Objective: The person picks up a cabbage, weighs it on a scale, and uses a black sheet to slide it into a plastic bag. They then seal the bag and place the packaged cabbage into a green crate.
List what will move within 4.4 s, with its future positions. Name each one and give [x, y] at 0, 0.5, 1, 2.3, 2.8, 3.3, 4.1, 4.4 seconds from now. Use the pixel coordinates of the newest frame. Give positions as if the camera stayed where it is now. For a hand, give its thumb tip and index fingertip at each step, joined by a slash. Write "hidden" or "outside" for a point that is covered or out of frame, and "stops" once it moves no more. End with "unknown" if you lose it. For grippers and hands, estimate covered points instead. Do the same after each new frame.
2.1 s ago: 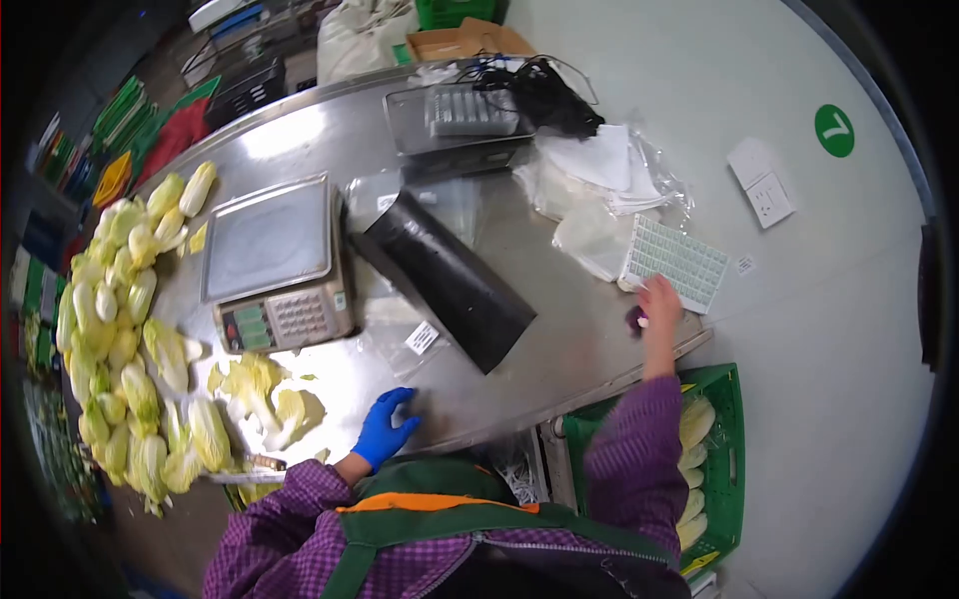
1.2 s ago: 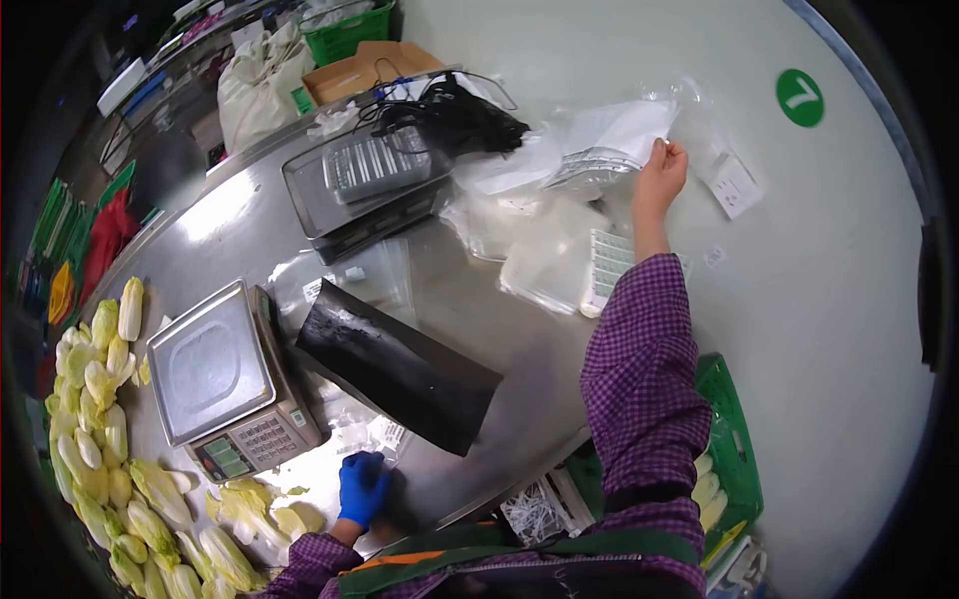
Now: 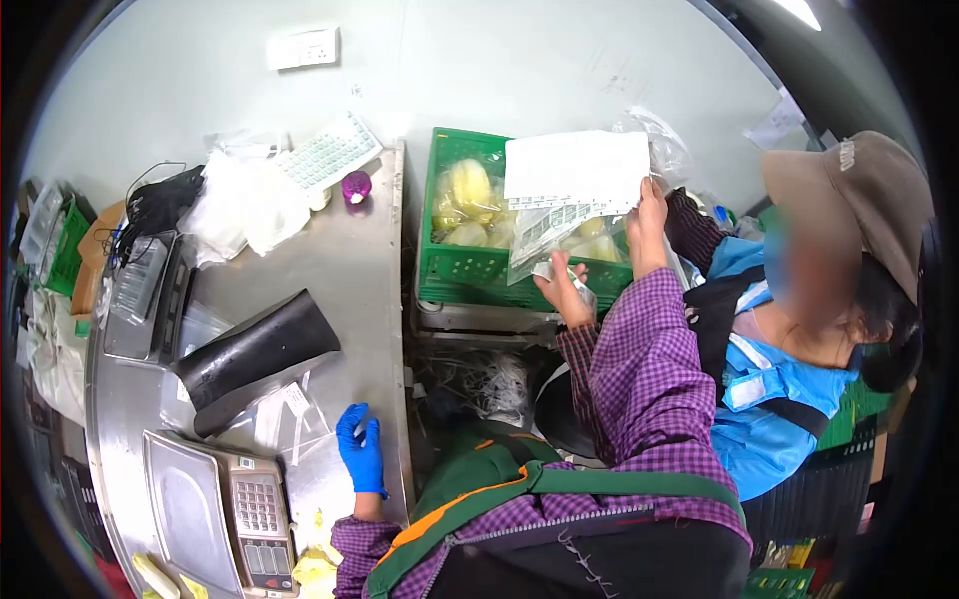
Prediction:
black plastic sheet: [258, 359] [258, 359] [241, 364] [281, 489] [300, 461] [339, 443] [326, 475] [326, 475]
clear bag of label sheets: [581, 183] [559, 218] hidden hidden hidden [519, 279] stops
pale green napa cabbage: outside outside outside outside [191, 555] [196, 575] [242, 488] [257, 521]
left hand: [374, 425]/[361, 411] [356, 451]/[345, 441] [342, 532]/[325, 527] unknown
right hand: [643, 177]/[639, 171] [548, 289]/[550, 283] [295, 368]/[272, 348] [300, 513]/[279, 502] [326, 472]/[298, 452] [364, 422]/[346, 378] [312, 437]/[295, 394] [287, 530]/[262, 495]

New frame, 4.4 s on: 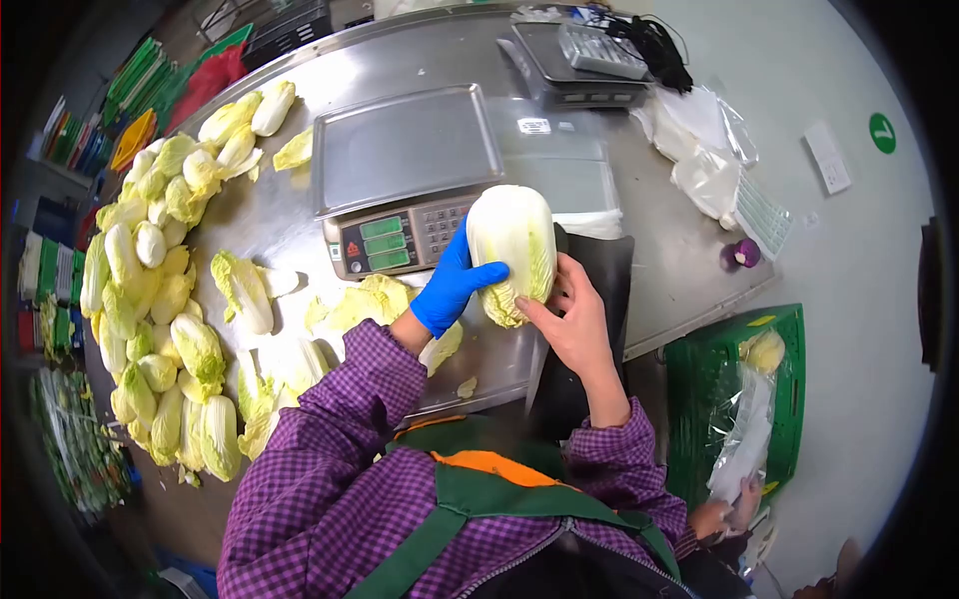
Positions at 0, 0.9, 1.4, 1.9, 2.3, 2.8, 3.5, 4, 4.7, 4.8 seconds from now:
black plastic sheet: [584, 337] [584, 337] [584, 337] [579, 368] [576, 354] [634, 378] [632, 375] [632, 376] [596, 372] [595, 372]
pale green napa cabbage: [511, 252] [386, 285] [280, 381] [605, 299] [585, 293] hidden hidden hidden hidden hidden
clear plastic bag with label: hidden hidden hidden hidden hidden [587, 293] [667, 137] [599, 244] stops
outer cabbage leaf: hidden [464, 266] [446, 255] [355, 331] stops
left hand: [504, 266]/[492, 211] [372, 293]/[376, 246] [289, 337]/[339, 319] [616, 278]/[611, 255] [554, 275]/[544, 231] [596, 277]/[589, 252] [635, 191]/[654, 197] [581, 286]/[584, 268] [574, 276]/[575, 275] [566, 274]/[568, 273]
right hand: [526, 295]/[550, 256] [427, 286]/[419, 249] [438, 312]/[439, 274] [637, 337]/[644, 309] [612, 307]/[633, 299] [638, 369]/[677, 353] [639, 367]/[677, 351] [638, 368]/[676, 352] [597, 388]/[637, 346] [596, 387]/[637, 347]

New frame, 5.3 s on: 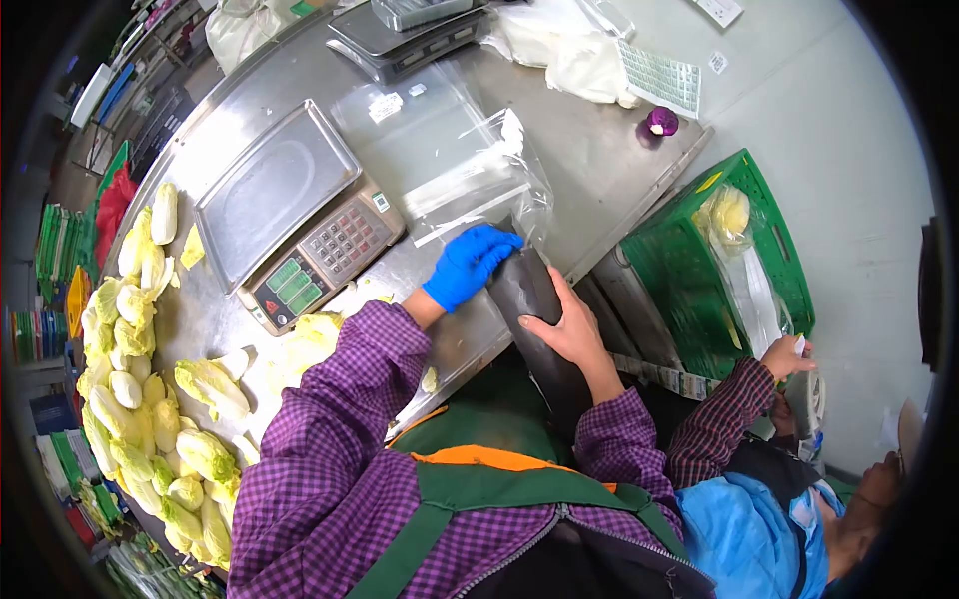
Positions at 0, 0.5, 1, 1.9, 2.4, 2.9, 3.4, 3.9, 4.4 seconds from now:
black plastic sheet: [539, 326] [496, 309] [519, 292] [611, 156] [543, 161] stops
pale green napa cabbage: hidden [498, 252] [491, 264] [477, 285] [483, 291] [476, 307] [475, 300] [473, 296] [463, 318]
clear plastic bag with label: [494, 180] [489, 216] [465, 217] [501, 300] [511, 312] [499, 329] [497, 324] [494, 316] [478, 323]
left hand: [499, 242]/[504, 223] [466, 280]/[481, 285] [398, 291]/[414, 299] [504, 370]/[513, 354] [488, 378]/[498, 384] [455, 388]/[462, 389] [445, 387]/[450, 390] [439, 383]/[455, 369] [413, 330]/[410, 334]
right hand: [528, 322]/[556, 268] [530, 276]/[549, 255] [543, 251]/[534, 259] [647, 299]/[713, 256] [590, 359]/[598, 343] [506, 424]/[506, 408] [486, 440]/[490, 435] [567, 365]/[567, 345] [533, 351]/[530, 369]

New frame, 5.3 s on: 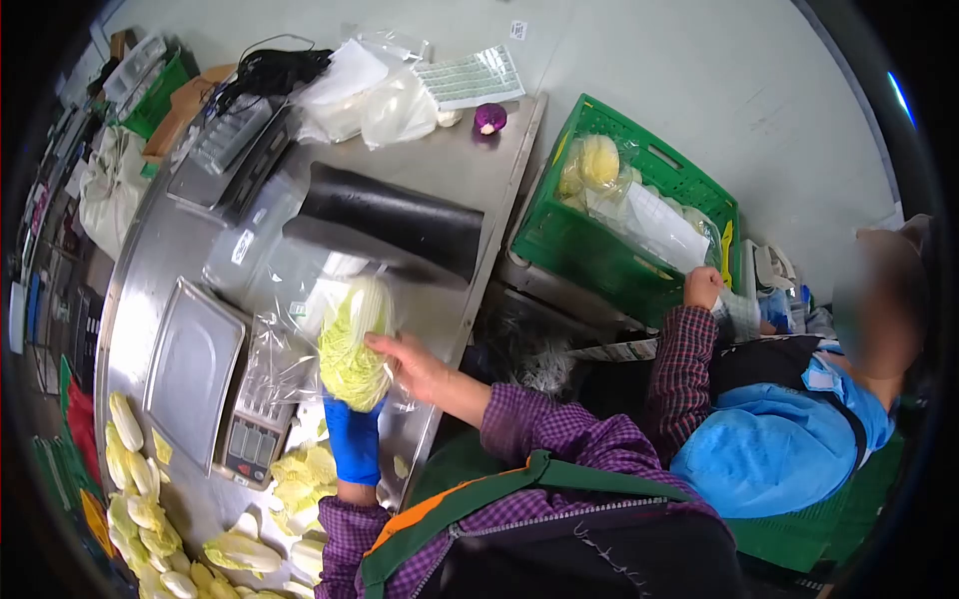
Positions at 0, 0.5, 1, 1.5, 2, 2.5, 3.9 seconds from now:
black plastic sheet: [390, 225] [390, 225] [390, 225] [357, 216] [336, 349] [322, 390] [265, 360]
pale green napa cabbage: [357, 341] [647, 109] [633, 174] hidden hidden hidden hidden
yellowish napa cabbage: [144, 512] [144, 512] [144, 512] [144, 512] [144, 512] [164, 527] [197, 389]
clear plastic bag with label: [352, 341] [647, 111] [633, 174] hidden hidden hidden hidden
left hand: [338, 398]/[335, 369] [415, 335]/[410, 320] [416, 322]/[411, 311] [319, 413]/[307, 402] [144, 531]/[151, 559] [178, 564]/[171, 544] [165, 419]/[140, 384]
right hand: [368, 339]/[352, 335] [638, 128]/[673, 105] [632, 146]/[644, 140] [364, 274]/[343, 257] [348, 387]/[359, 360] [291, 392]/[277, 369] [189, 381]/[199, 375]

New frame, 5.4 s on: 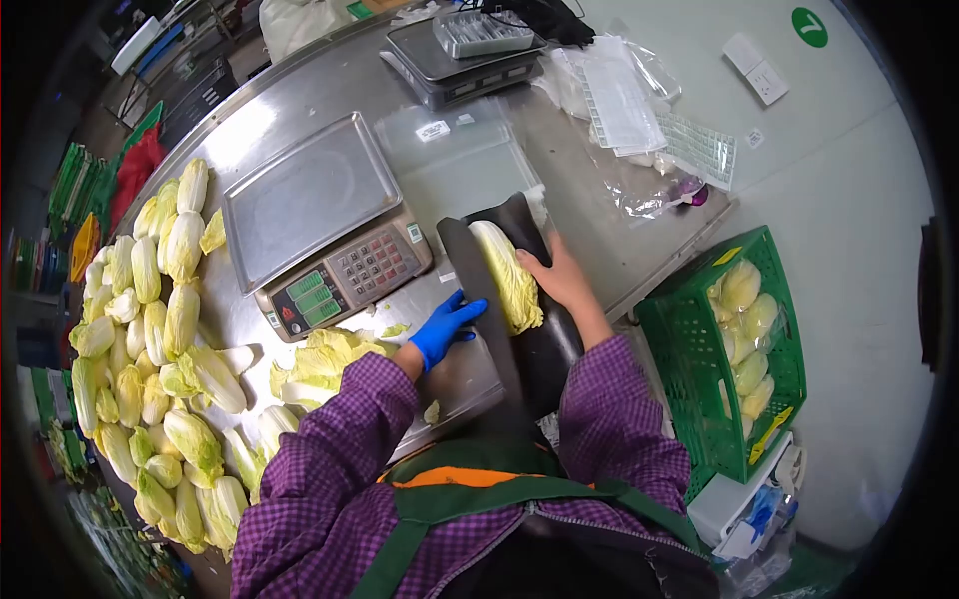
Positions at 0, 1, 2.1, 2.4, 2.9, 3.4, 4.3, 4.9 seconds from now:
black plastic sheet: [517, 307] [580, 341] [574, 358] [543, 344] [519, 335] [571, 316] [688, 220] [578, 173]
yellowish napa cabbage: [506, 277] [576, 280] hidden hidden hidden [513, 269] [537, 328] [536, 328]
clear plastic bag with label: [472, 172] [494, 192] [568, 241] [543, 225] [518, 239] [494, 293] [564, 380] [580, 388]
left hand: [479, 302]/[468, 289] [490, 226]/[487, 219] [546, 271]/[553, 261] [517, 253]/[476, 229] [481, 313]/[485, 314] [441, 350]/[448, 339] [547, 423]/[555, 412] [539, 413]/[543, 418]
right hand: [521, 258]/[553, 227] [591, 365]/[621, 314] [578, 349]/[601, 299] [552, 347]/[579, 299] [559, 289]/[559, 286] [592, 313]/[586, 300] [793, 375]/[813, 365] [622, 397]/[629, 369]

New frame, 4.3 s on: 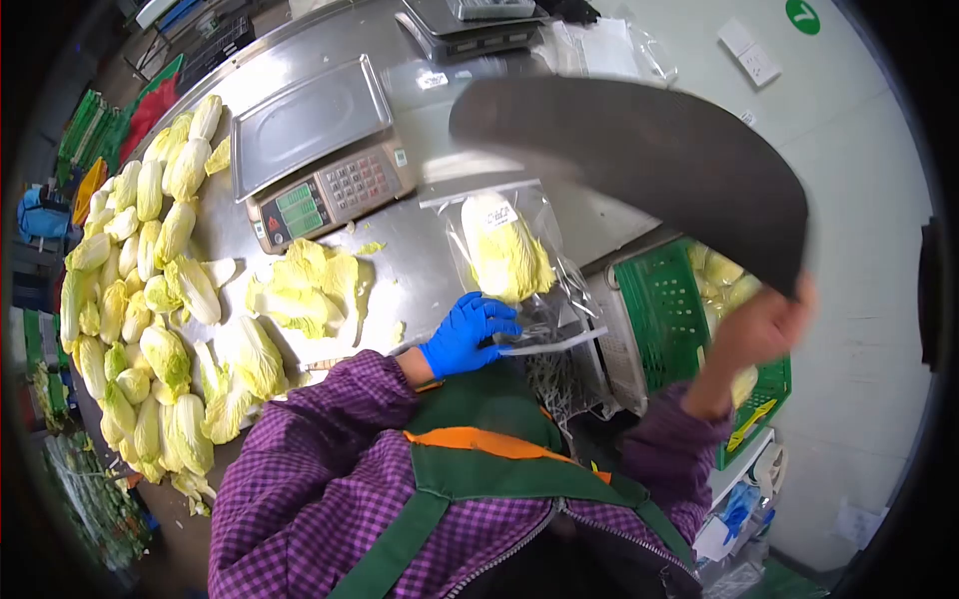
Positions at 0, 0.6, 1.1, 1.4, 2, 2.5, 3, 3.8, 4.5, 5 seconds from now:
black plastic sheet: [659, 157] [563, 126] [563, 126] [563, 126] [563, 126] [563, 126] [563, 126] [563, 126] [563, 126] [551, 116]
yellowish napa cabbage: [505, 247] [510, 254] [508, 252] [508, 251] [505, 250] [505, 249] [486, 278] [673, 280] [731, 325] hidden
clear plastic bag with label: [517, 270] [524, 278] [523, 276] [519, 275] [518, 273] [518, 272] [493, 280] [671, 270] [731, 325] hidden
left hand: [506, 342]/[514, 330] [500, 335]/[505, 345] [491, 343]/[499, 347] [478, 336]/[487, 343] [474, 333]/[483, 340] [477, 332]/[484, 313] [432, 288]/[415, 277] [616, 329]/[616, 297] [580, 347]/[577, 334] [502, 300]/[497, 287]
right hand: [766, 276]/[787, 262] [589, 329]/[596, 298] [516, 367]/[517, 355] [524, 389]/[525, 380] [554, 387]/[559, 381] [584, 322]/[585, 303] [543, 305]/[543, 324] [680, 314]/[671, 299] [719, 353]/[733, 348] [602, 174]/[611, 160]

